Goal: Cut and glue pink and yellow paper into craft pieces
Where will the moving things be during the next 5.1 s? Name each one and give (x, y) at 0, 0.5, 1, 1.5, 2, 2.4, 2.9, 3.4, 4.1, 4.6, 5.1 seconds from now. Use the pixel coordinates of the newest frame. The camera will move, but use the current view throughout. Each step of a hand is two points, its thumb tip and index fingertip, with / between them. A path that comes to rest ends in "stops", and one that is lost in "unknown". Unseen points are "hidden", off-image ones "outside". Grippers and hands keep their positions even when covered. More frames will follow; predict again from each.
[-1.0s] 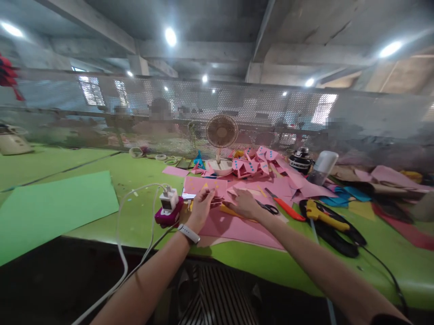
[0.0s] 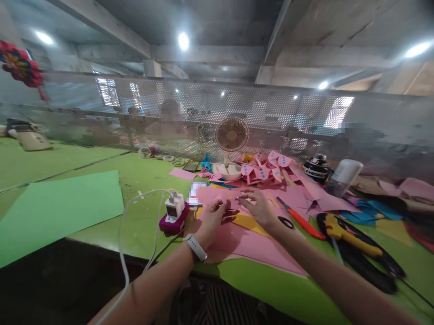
right hand: (238, 199)/(237, 200) (239, 198)/(236, 197) (249, 197)/(241, 194) (249, 228)/(246, 208) (265, 200)/(257, 201) (246, 200)/(241, 198) (244, 204)/(239, 202) (243, 204)/(245, 212) (241, 208)/(240, 212) stops

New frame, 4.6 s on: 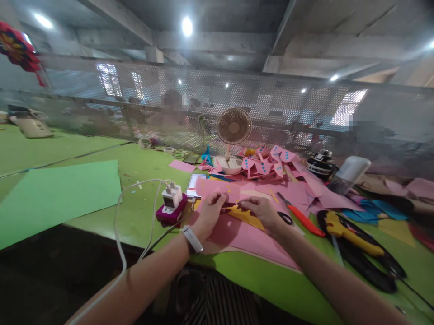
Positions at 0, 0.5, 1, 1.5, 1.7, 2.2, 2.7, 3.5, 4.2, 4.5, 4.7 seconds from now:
left hand: (231, 195)/(228, 200) (229, 194)/(227, 200) (231, 196)/(227, 202) (231, 196)/(227, 202) (232, 197)/(228, 203) (230, 196)/(228, 201) (232, 198)/(231, 202) (235, 201)/(226, 198) (236, 204)/(226, 197) stops

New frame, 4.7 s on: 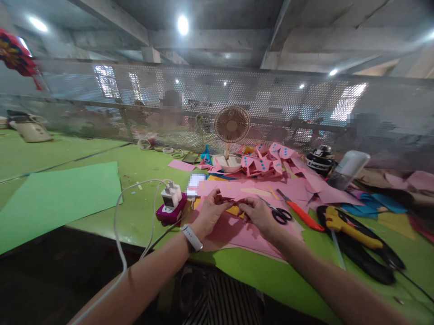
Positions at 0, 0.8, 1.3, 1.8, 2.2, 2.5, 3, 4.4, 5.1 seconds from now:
left hand: (235, 203)/(227, 195) (233, 203)/(225, 197) (233, 203)/(225, 197) (233, 200)/(226, 197) (233, 198)/(227, 198) (236, 201)/(235, 201) stops
right hand: (238, 205)/(236, 208) (238, 204)/(238, 204) (238, 204)/(238, 206) (239, 202)/(239, 204) (250, 193)/(249, 194) (242, 204)/(243, 206) (242, 203)/(241, 204) stops

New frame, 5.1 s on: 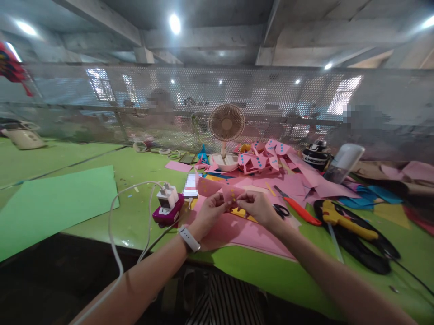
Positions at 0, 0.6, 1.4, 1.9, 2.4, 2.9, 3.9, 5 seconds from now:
pink paper strip: (221, 190) (221, 190) (220, 190) (216, 191) (222, 187) (220, 190) (243, 162) (252, 164)
left hand: (235, 203)/(233, 201) (234, 202)/(231, 203) (233, 199)/(231, 203) (231, 198)/(227, 205) (232, 198)/(233, 203) (229, 194)/(230, 198) (232, 196)/(234, 196) (247, 222)/(255, 225)
right hand: (237, 201)/(236, 204) (243, 193)/(242, 191) (238, 196)/(239, 197) (239, 194)/(237, 194) (242, 192)/(242, 193) (241, 192)/(242, 198) (263, 169)/(261, 175) (270, 166)/(270, 172)

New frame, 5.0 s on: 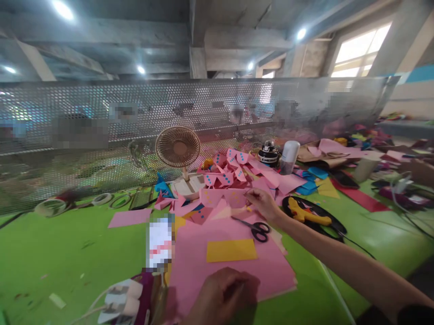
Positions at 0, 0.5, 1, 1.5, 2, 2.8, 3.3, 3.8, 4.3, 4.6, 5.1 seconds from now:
pink paper strip: (226, 198) (227, 163) (229, 167) stops
right hand: (245, 195)/(246, 199) (244, 163)/(245, 169) (240, 174)/(246, 183) (244, 253)/(243, 237) (241, 239)/(243, 241) (245, 259)/(236, 252) (247, 252)/(245, 254) (247, 256)/(248, 257) (247, 254)/(249, 255) stops

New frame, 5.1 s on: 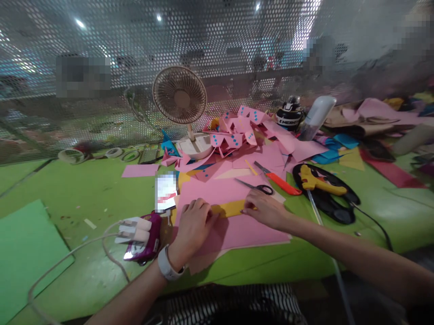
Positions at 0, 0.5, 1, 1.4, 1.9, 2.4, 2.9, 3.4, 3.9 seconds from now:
left hand: (218, 213)/(211, 217) (248, 251)/(243, 214) (253, 269)/(245, 220) (252, 269)/(245, 221) unknown
right hand: (243, 210)/(248, 211) (242, 211)/(247, 212) (242, 212)/(248, 213) (242, 211)/(248, 212) (243, 211)/(247, 211) (251, 208)/(256, 209) (261, 202)/(265, 205) (243, 242)/(236, 210) (249, 242)/(243, 206)

